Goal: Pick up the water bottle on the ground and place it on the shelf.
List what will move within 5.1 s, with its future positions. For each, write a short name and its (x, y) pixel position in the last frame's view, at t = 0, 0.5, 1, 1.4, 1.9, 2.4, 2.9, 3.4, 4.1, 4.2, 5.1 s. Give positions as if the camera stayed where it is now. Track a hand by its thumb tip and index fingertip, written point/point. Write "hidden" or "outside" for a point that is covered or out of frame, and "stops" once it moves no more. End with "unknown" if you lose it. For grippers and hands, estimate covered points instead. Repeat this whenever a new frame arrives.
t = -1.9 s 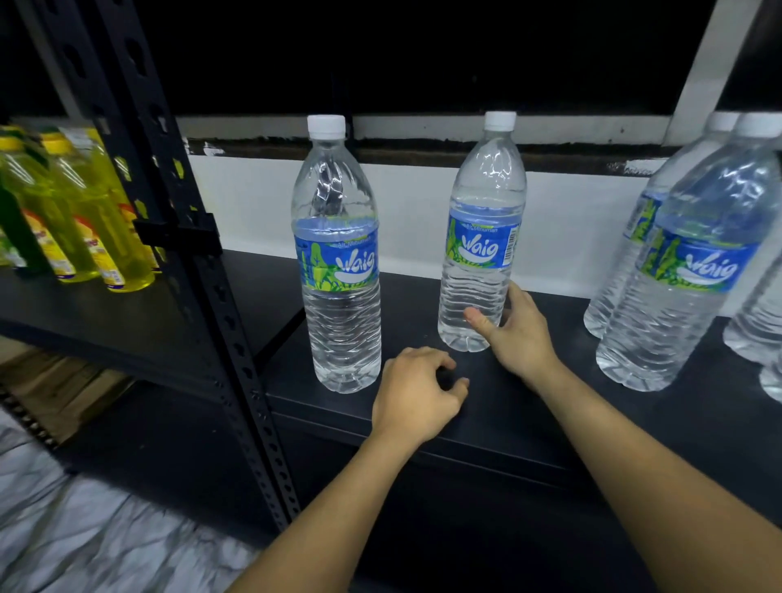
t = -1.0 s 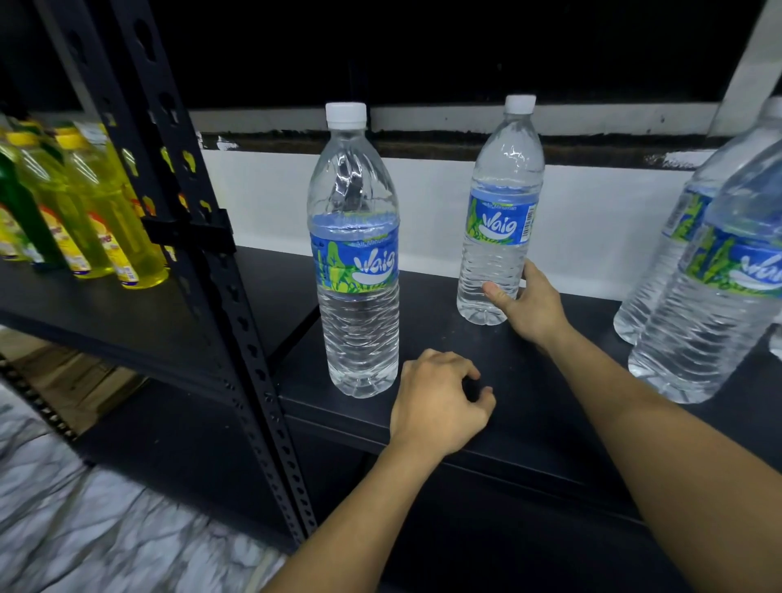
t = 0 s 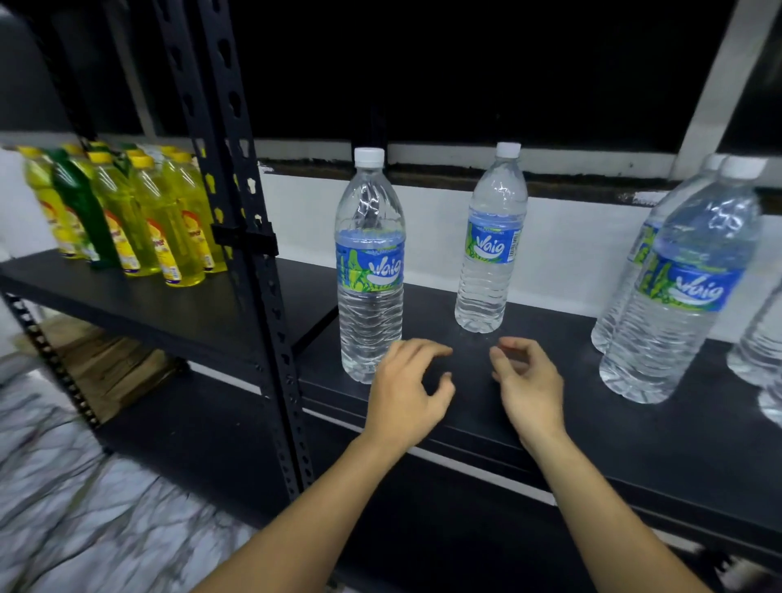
clear water bottle with blue-green label: (370, 269) (372, 268) (451, 283) (474, 281) (479, 267) (481, 260) (481, 257) stops
left hand: (446, 373)/(448, 353) (404, 336)/(346, 305) (451, 359)/(424, 314) (463, 373)/(443, 317) (458, 393)/(430, 354) (458, 393)/(430, 354) (456, 389)/(431, 352) (452, 426)/(426, 386) outside outside unknown
right hand: (494, 349)/(498, 342) (477, 353)/(482, 351) (443, 382)/(464, 329) (448, 369)/(481, 324) (457, 351)/(486, 311) (457, 338)/(489, 301) (455, 336)/(491, 300) (488, 388)/(514, 354) outside outside unknown

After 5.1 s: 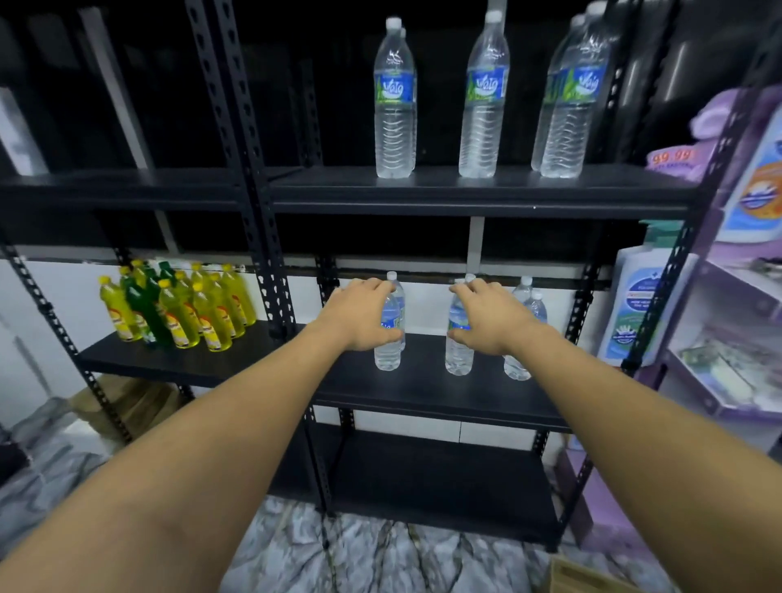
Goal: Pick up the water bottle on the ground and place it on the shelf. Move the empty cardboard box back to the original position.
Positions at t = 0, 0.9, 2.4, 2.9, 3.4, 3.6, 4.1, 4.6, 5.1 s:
empty open cardboard box: (586, 578) (586, 578) (586, 578) outside outside (759, 577) outside outside outside
left hand: (405, 333)/(392, 292) (548, 303)/(558, 283) (584, 584)/(588, 576) (587, 577)/(595, 576) (634, 565)/(644, 566) (699, 540)/(712, 540) outside outside outside
right hand: (449, 331)/(455, 286) (575, 314)/(599, 296) outside outside outside outside outside outside unknown

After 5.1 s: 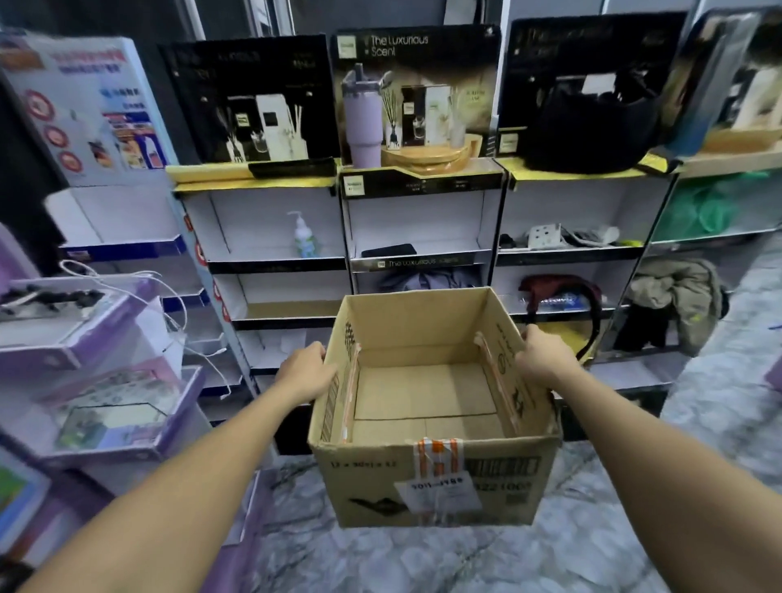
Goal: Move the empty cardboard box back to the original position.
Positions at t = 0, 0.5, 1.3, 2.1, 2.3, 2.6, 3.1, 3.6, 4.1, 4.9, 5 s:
empty open cardboard box: (430, 407) (442, 409) (456, 403) (454, 478) (449, 496) (446, 498) (439, 490) (440, 488) (438, 473) (437, 464) (437, 464)
left hand: (333, 362)/(325, 366) (363, 373)/(360, 374) (383, 389)/(382, 382) (400, 484)/(392, 481) (399, 504)/(392, 499) (401, 507)/(394, 501) (396, 513)/(392, 501) (398, 520)/(393, 510) (399, 507)/(394, 496) (398, 484)/(395, 473) (397, 485)/(394, 474)
right hand: (518, 352)/(522, 340) (509, 355)/(515, 354) (497, 355)/(512, 366) (502, 462)/(506, 458) (496, 484)/(499, 478) (493, 492)/(494, 486) (486, 497)/(487, 489) (491, 510)/(490, 498) (491, 492)/(486, 481) (482, 477)/(477, 462) (485, 476)/(478, 463)

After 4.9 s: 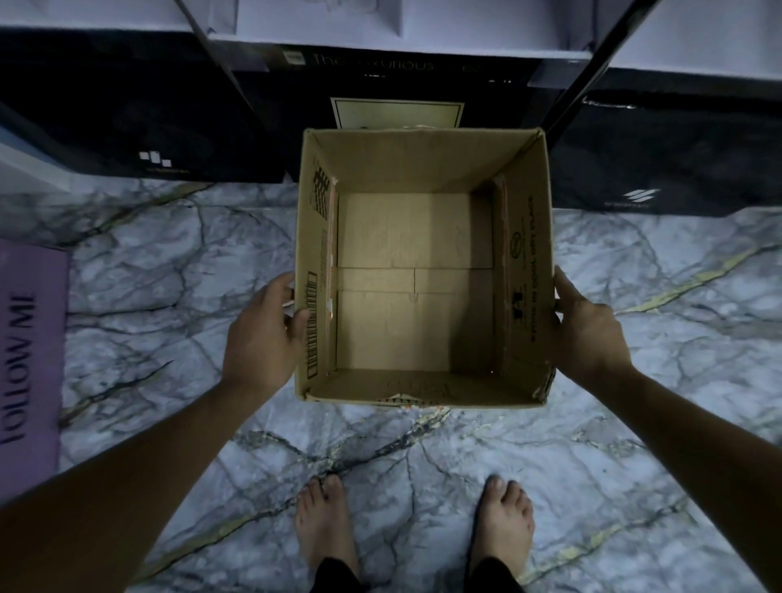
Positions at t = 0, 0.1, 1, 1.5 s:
left hand: (303, 308)/(297, 278) (301, 308)/(296, 280) (296, 323)/(289, 272) (300, 324)/(291, 272)

